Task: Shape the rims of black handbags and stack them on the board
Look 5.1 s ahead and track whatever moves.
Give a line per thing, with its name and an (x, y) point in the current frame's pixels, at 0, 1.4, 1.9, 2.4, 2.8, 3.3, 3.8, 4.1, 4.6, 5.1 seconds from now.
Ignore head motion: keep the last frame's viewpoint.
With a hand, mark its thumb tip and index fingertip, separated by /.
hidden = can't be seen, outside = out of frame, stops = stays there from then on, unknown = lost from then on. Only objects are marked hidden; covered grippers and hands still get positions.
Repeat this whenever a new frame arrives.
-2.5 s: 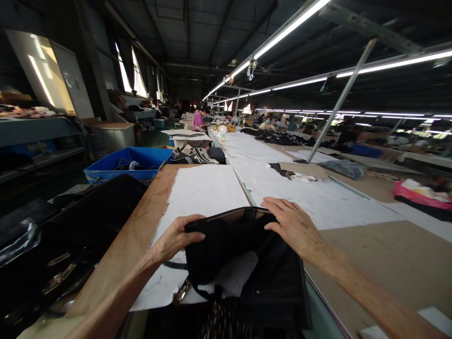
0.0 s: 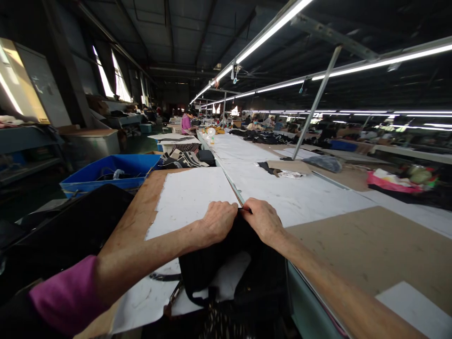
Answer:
left hand: (232, 217)/(232, 215) (246, 214)/(248, 214) (245, 212)/(246, 213) (246, 213)/(248, 212) (241, 220)/(239, 214) (244, 213)/(239, 217) (246, 213)/(243, 217) (247, 211)/(245, 216) (222, 221)/(220, 216) (227, 214)/(224, 218)
right hand: (243, 210)/(244, 214) (269, 222)/(264, 217) (264, 218)/(267, 218) (265, 216)/(269, 221) (267, 215)/(272, 222) (261, 216)/(268, 218) (258, 213)/(262, 218) (249, 211)/(251, 216) (247, 212)/(252, 217) (239, 211)/(241, 216)

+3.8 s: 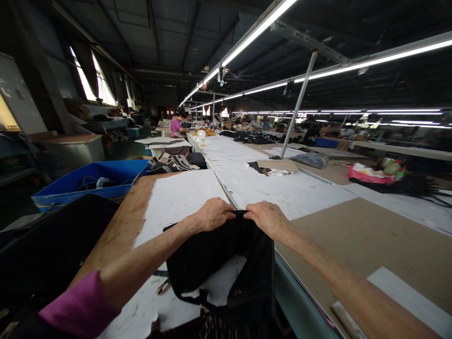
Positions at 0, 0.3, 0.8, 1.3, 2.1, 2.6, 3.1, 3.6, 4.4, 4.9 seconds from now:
black handbag shell with handles: (227, 256) (226, 258) (229, 257) (230, 260) (229, 271) (262, 263) (252, 241) (222, 252) (224, 254) (221, 249)
left hand: (234, 216)/(232, 219) (235, 213)/(234, 218) (210, 225)/(208, 220) (216, 218)/(213, 222) (175, 241)/(179, 245) (150, 253)/(154, 236) (212, 246)/(212, 227) (182, 214)/(193, 208) (233, 221)/(242, 219) (213, 216)/(214, 218)
right hand: (246, 214)/(250, 218) (237, 212)/(240, 218) (235, 214)/(241, 218) (227, 213)/(230, 219) (203, 237)/(201, 228) (257, 209)/(253, 205) (294, 224)/(294, 212) (248, 257)/(245, 261) (267, 232)/(267, 212) (258, 228)/(252, 219)

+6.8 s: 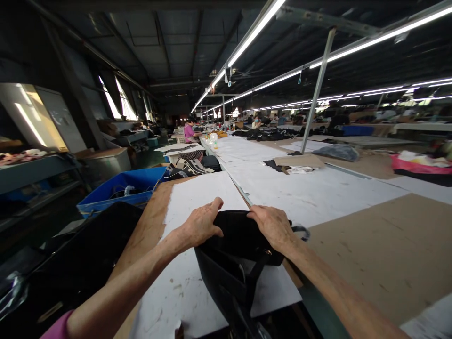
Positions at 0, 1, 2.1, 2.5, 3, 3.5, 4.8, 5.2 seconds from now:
black handbag shell with handles: (237, 256) (236, 260) (237, 258) (236, 259) (232, 269) (259, 247) stops
left hand: (221, 229)/(223, 209) (214, 227)/(217, 218) (219, 217)/(216, 223) (218, 217)/(215, 222) (213, 211)/(214, 211) (204, 242)/(198, 219) (216, 233)/(220, 224) (218, 223)/(223, 225)
right hand: (249, 214)/(252, 218) (250, 220)/(255, 223) (231, 214)/(235, 216) (228, 214)/(232, 219) (219, 224)/(216, 214) (258, 205)/(261, 207) (289, 223)/(296, 227) (293, 224)/(298, 228)

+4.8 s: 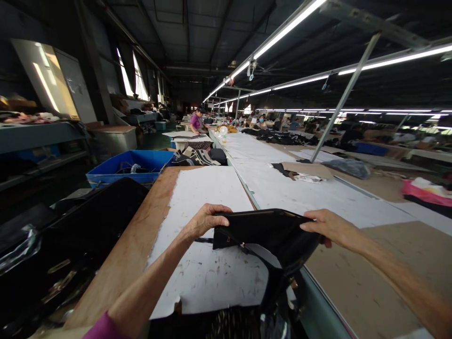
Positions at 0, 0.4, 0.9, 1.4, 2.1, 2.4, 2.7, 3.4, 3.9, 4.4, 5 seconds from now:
black handbag shell with handles: (272, 245) (272, 244) (279, 243) (278, 241) (283, 242) (277, 245) (269, 243) (264, 241) (266, 249) (274, 249) (268, 246)
left hand: (230, 223)/(233, 215) (233, 214)/(237, 216) (240, 214)/(256, 206) (253, 215)/(257, 207) (279, 209)/(278, 208) (273, 208)/(273, 209) (261, 205)/(263, 199) (261, 201)/(263, 203) (264, 203)/(264, 202) (264, 202)/(260, 204) (239, 222)/(232, 226)
right hand: (302, 227)/(308, 231) (305, 227)/(309, 232) (309, 230)/(317, 235) (310, 232)/(318, 237) (308, 230)/(318, 236) (303, 227)/(314, 234) (284, 220)/(294, 225) (270, 205)/(272, 210) (285, 213)/(288, 222) (302, 231)/(302, 241) (294, 238)/(294, 248)

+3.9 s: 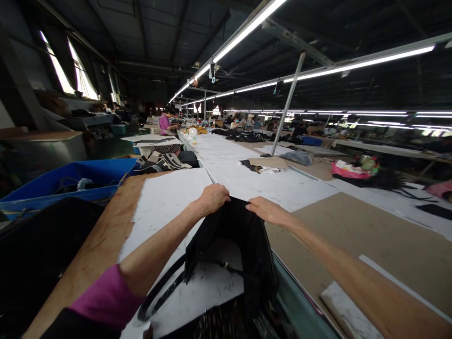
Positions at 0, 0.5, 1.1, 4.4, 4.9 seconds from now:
left hand: (229, 200)/(230, 199) (230, 199)/(227, 202) (205, 224)/(200, 229) outside unknown
right hand: (248, 206)/(252, 213) (261, 219)/(262, 228) (254, 228)/(256, 236) outside unknown

